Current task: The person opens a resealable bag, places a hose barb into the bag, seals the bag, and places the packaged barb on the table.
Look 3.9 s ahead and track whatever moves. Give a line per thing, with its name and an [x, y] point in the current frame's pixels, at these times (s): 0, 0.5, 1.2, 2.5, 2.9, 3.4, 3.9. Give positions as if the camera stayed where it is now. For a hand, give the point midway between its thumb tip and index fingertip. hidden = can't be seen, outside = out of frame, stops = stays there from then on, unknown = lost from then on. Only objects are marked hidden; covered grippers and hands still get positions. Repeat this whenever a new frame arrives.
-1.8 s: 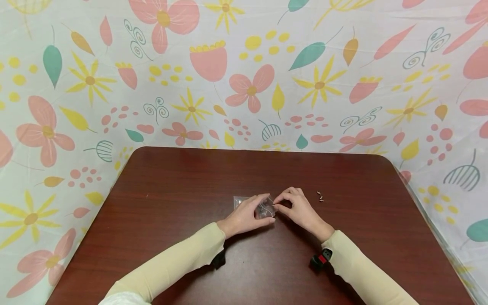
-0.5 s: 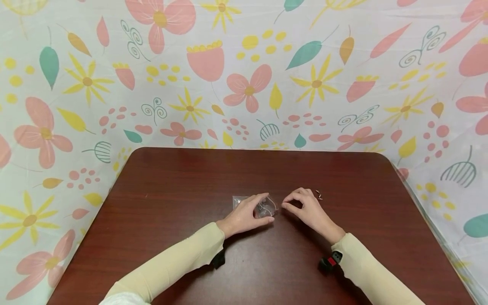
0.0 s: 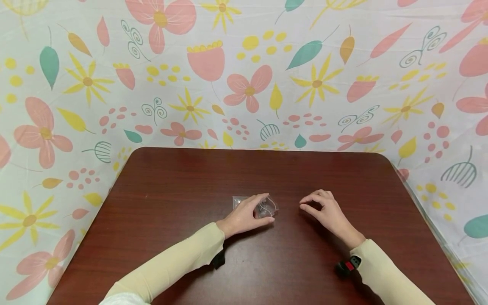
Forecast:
right hand: [309, 205] [324, 204] [329, 200] [329, 201] [329, 204] stops

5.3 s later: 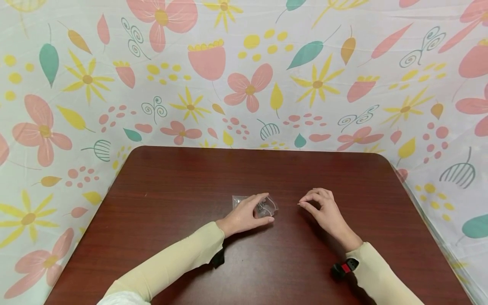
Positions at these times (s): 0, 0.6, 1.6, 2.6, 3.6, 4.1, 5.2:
small metal hose barb: [298, 204] [285, 202] [274, 205] hidden hidden hidden hidden
right hand: [308, 204] [294, 202] [283, 207] [300, 206] [327, 199] [328, 197] [327, 195]

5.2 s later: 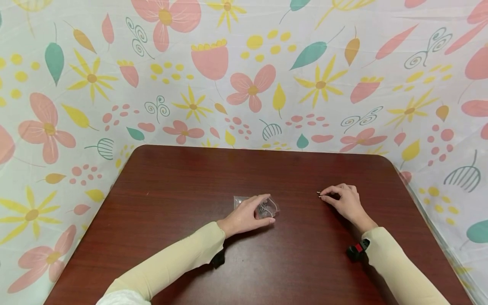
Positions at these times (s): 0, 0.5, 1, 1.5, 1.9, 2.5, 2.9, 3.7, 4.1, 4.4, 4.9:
small metal hose barb: [319, 197] [320, 199] [318, 202] [312, 205] [305, 206] [295, 206] [287, 205] [275, 205] [274, 205] hidden hidden
right hand: [329, 197] [329, 199] [328, 202] [322, 206] [315, 208] [304, 208] [296, 206] [286, 207] [284, 207] [284, 208] [289, 206]

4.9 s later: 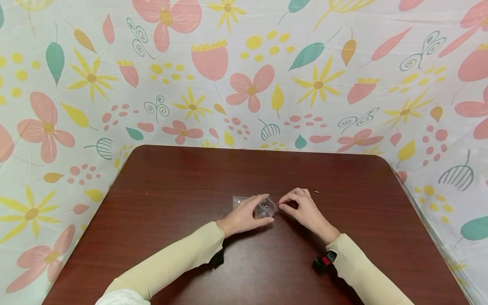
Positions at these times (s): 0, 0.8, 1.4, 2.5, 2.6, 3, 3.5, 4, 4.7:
small metal hose barb: [316, 191] [316, 191] [316, 191] [316, 191] [316, 191] [316, 191] [315, 193] [313, 196] [308, 200]
right hand: [288, 205] [308, 202] [320, 199] [325, 192] [326, 192] [325, 191] [325, 192] [324, 196] [318, 200]

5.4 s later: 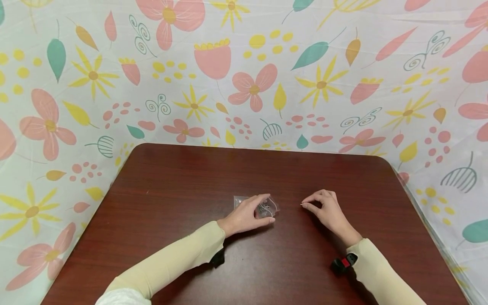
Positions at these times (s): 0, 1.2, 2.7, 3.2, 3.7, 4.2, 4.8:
clear resealable plastic bag: [259, 207] [259, 207] [259, 209] [259, 211] [260, 215] [261, 218] [267, 218]
small metal hose barb: [301, 205] [274, 205] hidden hidden hidden hidden hidden
left hand: [280, 207] [280, 206] [279, 205] [277, 202] [272, 198] [268, 199] [266, 206]
right hand: [310, 205] [284, 206] [285, 212] [284, 213] [287, 209] [287, 206] [286, 200]

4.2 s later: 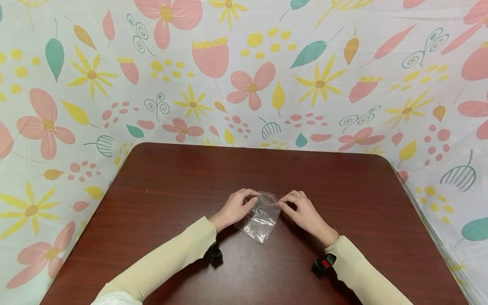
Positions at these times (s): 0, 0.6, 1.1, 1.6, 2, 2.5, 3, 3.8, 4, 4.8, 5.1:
clear resealable plastic bag: [260, 217] [266, 216] [269, 212] [268, 208] [266, 205] stops
left hand: [267, 198] [265, 205] [266, 198] [266, 195] [265, 192] [265, 197] [261, 198] [261, 192] [263, 196] [263, 200] [264, 186]
right hand: [285, 205] [285, 199] [289, 195] [291, 192] [292, 190] [292, 190] [293, 189] stops

